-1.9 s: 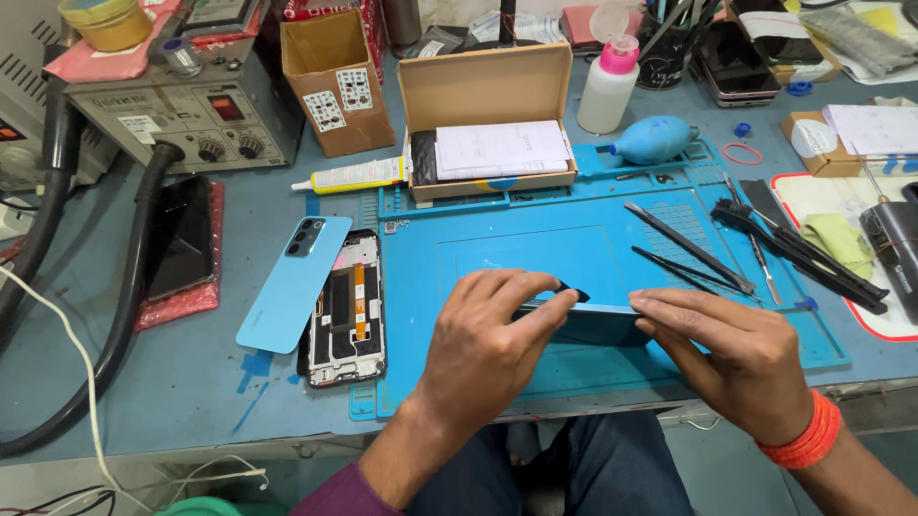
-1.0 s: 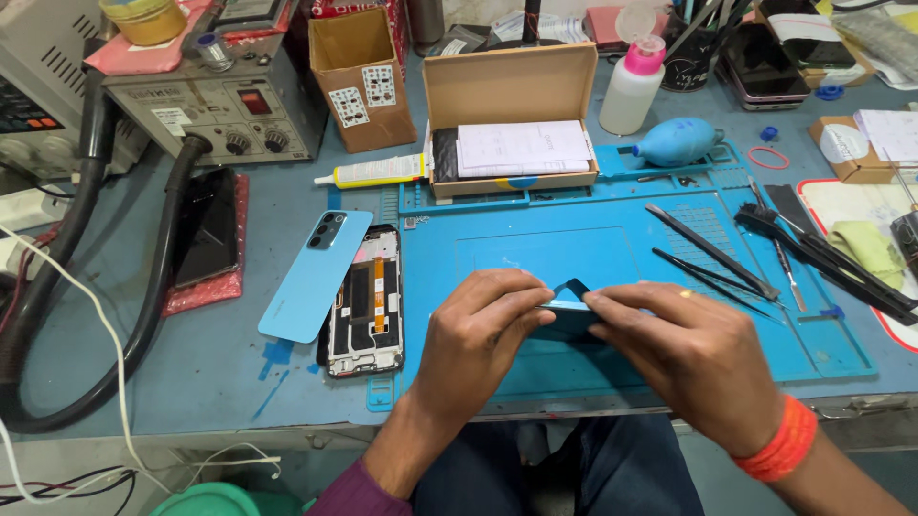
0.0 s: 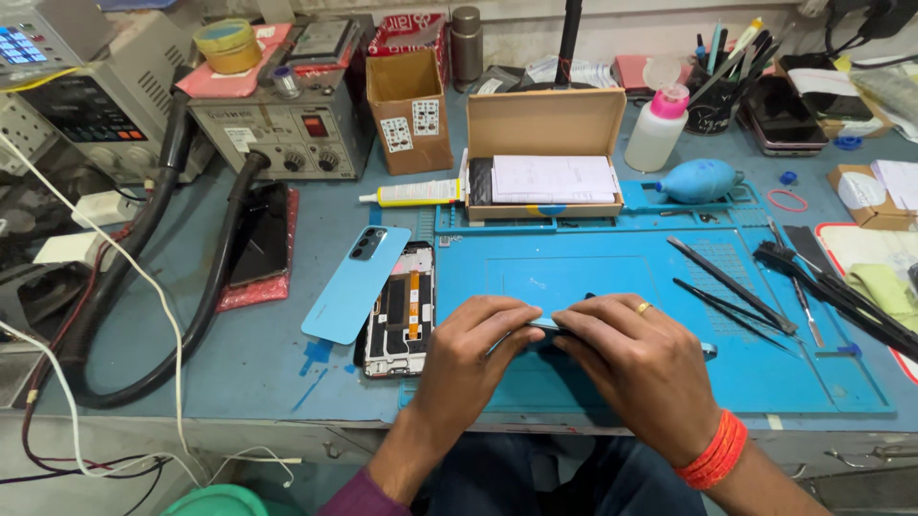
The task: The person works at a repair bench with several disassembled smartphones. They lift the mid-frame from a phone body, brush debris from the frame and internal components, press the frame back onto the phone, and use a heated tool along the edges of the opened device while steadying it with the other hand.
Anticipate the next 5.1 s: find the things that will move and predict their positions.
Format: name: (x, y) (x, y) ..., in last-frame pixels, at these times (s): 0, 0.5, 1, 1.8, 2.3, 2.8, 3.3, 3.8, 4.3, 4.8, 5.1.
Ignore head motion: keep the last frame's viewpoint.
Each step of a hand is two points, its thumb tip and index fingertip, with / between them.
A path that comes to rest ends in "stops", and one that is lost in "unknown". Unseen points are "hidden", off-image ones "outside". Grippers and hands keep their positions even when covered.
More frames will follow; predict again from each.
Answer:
smartphone with light blue frame and open back: (588, 341) (617, 344) (651, 370) (646, 361) (650, 338) (615, 355) (619, 357) (562, 353) (584, 361) (601, 358) (603, 358)
left hand: (541, 338)/(535, 309) (589, 374)/(580, 328) (636, 394)/(624, 354) (625, 387)/(617, 342) (621, 363)/(619, 331) (643, 368)/(630, 353) (595, 364)/(583, 339) (539, 362)/(530, 338) (521, 379)/(518, 350) stops
right hand: (565, 344)/(565, 316) (654, 363)/(666, 332) (696, 391)/(698, 340) (699, 375)/(711, 337) (700, 349)/(707, 318) (666, 367)/(661, 335) (664, 368)/(660, 335) (598, 367)/(587, 334) (584, 371)/(577, 342) (539, 372)/(527, 347) (547, 374)/(540, 346)

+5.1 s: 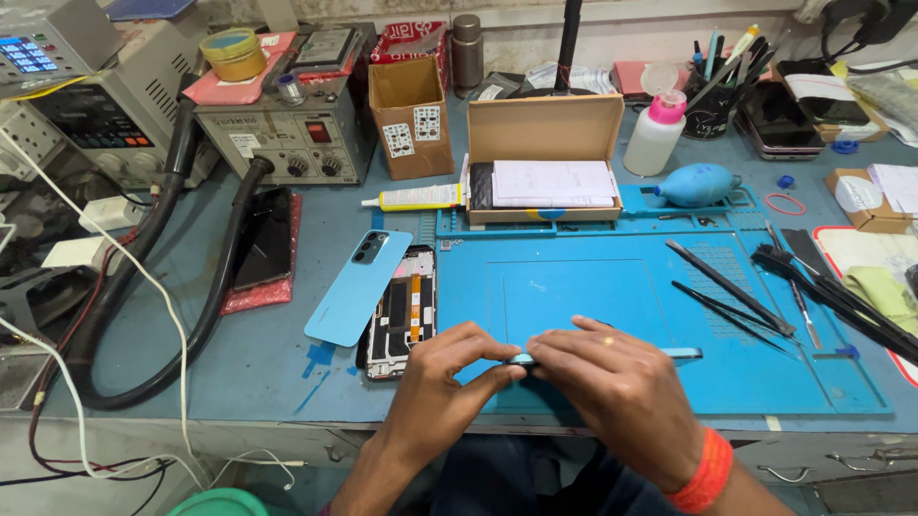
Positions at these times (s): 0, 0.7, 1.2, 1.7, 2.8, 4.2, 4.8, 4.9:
smartphone with light blue frame and open back: (602, 360) (578, 358) (596, 356) (603, 331) (634, 351) (634, 353) (644, 345) (611, 344)
left hand: (520, 373)/(515, 352) (550, 364)/(550, 343) (551, 361)/(555, 336) (552, 348)/(544, 313) (599, 366)/(590, 337) (595, 372)/(587, 347) (611, 365)/(608, 335) (618, 365)/(618, 341)
right hand: (547, 376)/(540, 347) (611, 370)/(596, 340) (660, 365)/(644, 332) (682, 350)/(674, 328) (655, 365)/(653, 332) (655, 372)/(654, 336) (666, 368)/(677, 328) (666, 368)/(677, 321)

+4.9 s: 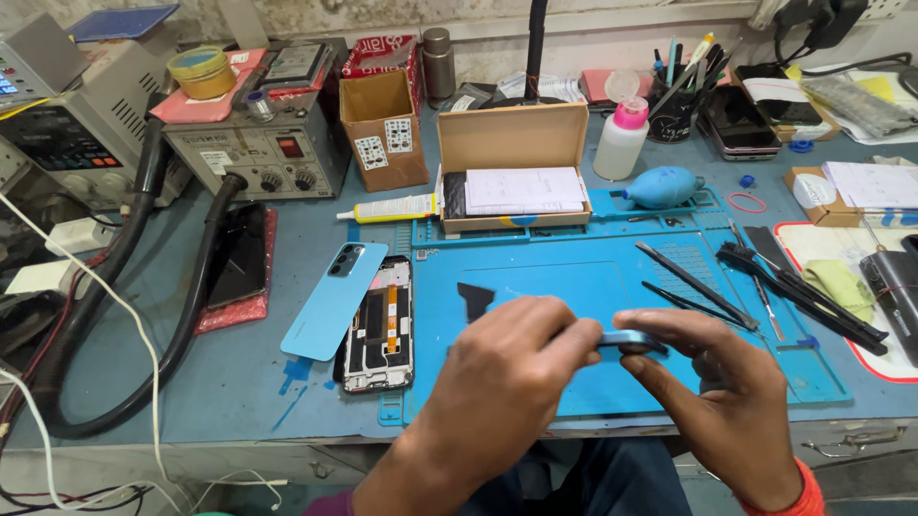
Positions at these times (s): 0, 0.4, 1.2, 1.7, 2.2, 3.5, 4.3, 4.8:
smartphone with light blue frame and open back: (581, 345) (594, 353) (566, 361) (558, 361) (557, 355) (597, 331) (596, 360) (594, 324)
left hand: (587, 366)/(586, 342) (575, 369)/(569, 328) (548, 377)/(544, 339) (529, 373)/(532, 356) (531, 359)/(532, 344) (541, 352)/(524, 303) (540, 309)/(532, 284) (561, 333)/(540, 275)
right hand: (636, 366)/(644, 320) (653, 357)/(646, 331) (609, 382)/(599, 347) (614, 387)/(581, 355) (618, 378)/(564, 342) (668, 364)/(664, 330) (647, 430)/(645, 387) (634, 386)/(629, 347)

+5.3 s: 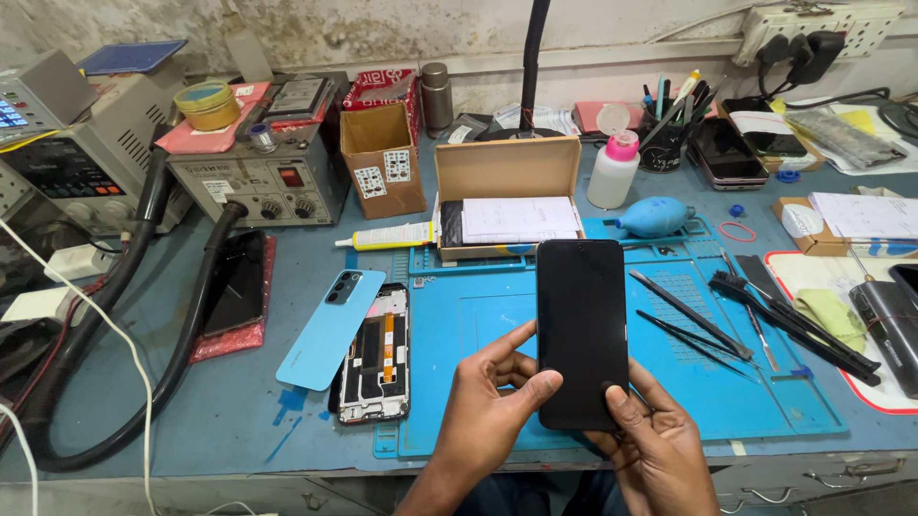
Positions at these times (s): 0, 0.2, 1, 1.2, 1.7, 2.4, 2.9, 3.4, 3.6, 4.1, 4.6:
smartphone with light blue frame and open back: (582, 334) (582, 335) (516, 358) (515, 354) (537, 348) (523, 357) (527, 359) (535, 355) (536, 356) (531, 340) (531, 340)
left hand: (559, 378)/(538, 320) (558, 376)/(538, 320) (449, 335)/(539, 314) (445, 332)/(531, 306) (511, 348)/(526, 321) (525, 343)/(517, 313) (546, 378)/(517, 321) (556, 378)/(527, 316) (555, 382)/(527, 318) (544, 378)/(514, 309) (543, 382)/(512, 312)
right hand: (617, 391)/(611, 356) (620, 394)/(613, 357) (588, 409)/(592, 377) (603, 384)/(602, 350) (580, 383)/(558, 373) (575, 396)/(553, 379) (578, 381)/(556, 392) (585, 356)/(576, 392) (578, 364)/(570, 393) (576, 384)/(554, 363) (567, 399)/(555, 344)

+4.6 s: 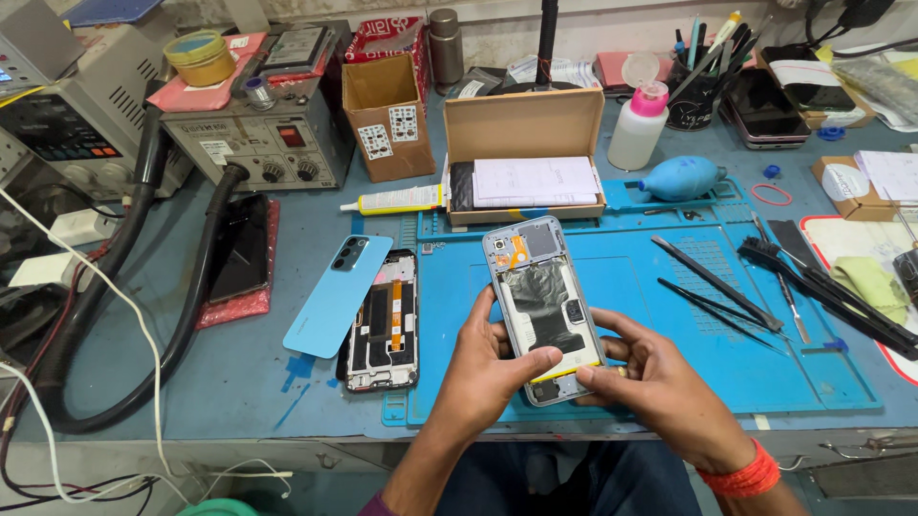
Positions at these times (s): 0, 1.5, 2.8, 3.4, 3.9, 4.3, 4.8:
smartphone with light blue frame and open back: (545, 310) (556, 296) (541, 290) (544, 341) (555, 356) (557, 357) (569, 399)
dark grey handheld tool with thin metal rod: (908, 275) (908, 275) (908, 275) (908, 275) outside outside (779, 513)
left hand: (557, 353)/(526, 280) (569, 354)/(528, 268) (567, 366)/(520, 292) (468, 329)/(458, 302) (531, 415)/(491, 324) (521, 408)/(497, 312) (568, 466)/(526, 375)
right hand: (582, 370)/(570, 313) (584, 383)/(580, 327) (607, 342)/(578, 313) (667, 299)/(672, 275) (900, 256)/outside outside/(891, 333) (769, 512)/(762, 480)

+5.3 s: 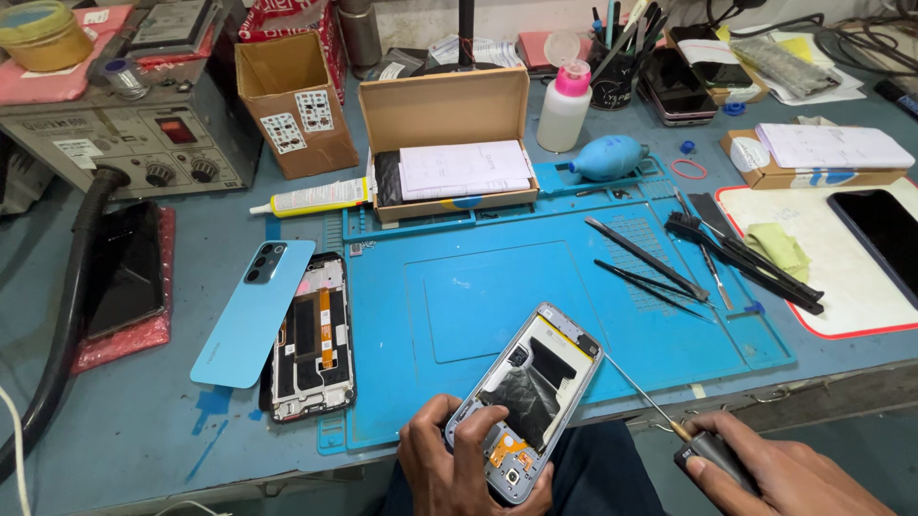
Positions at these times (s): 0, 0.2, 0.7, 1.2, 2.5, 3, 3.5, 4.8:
smartphone with light blue frame and open back: (525, 401) (524, 399) (526, 399) (523, 399) (523, 353) (520, 344) (520, 344) (519, 357)
dark grey handheld tool with thin metal rod: (713, 462) (720, 460) (717, 463) (712, 457) (715, 465) (687, 491) (736, 498) (698, 462)
left hand: (538, 472)/(496, 404) (537, 471)/(494, 406) (538, 472)/(499, 406) (537, 466)/(498, 399) (504, 415)/(473, 337) (553, 463)/(553, 416) (451, 407)/(435, 402) (488, 426)/(460, 327)
right hand: (696, 461)/(698, 432) (697, 459)/(698, 428) (697, 462)/(696, 432) (690, 454)/(692, 427) (691, 467)/(687, 432) outside/(663, 455) (716, 505)/(690, 466) (686, 466)/(702, 443)

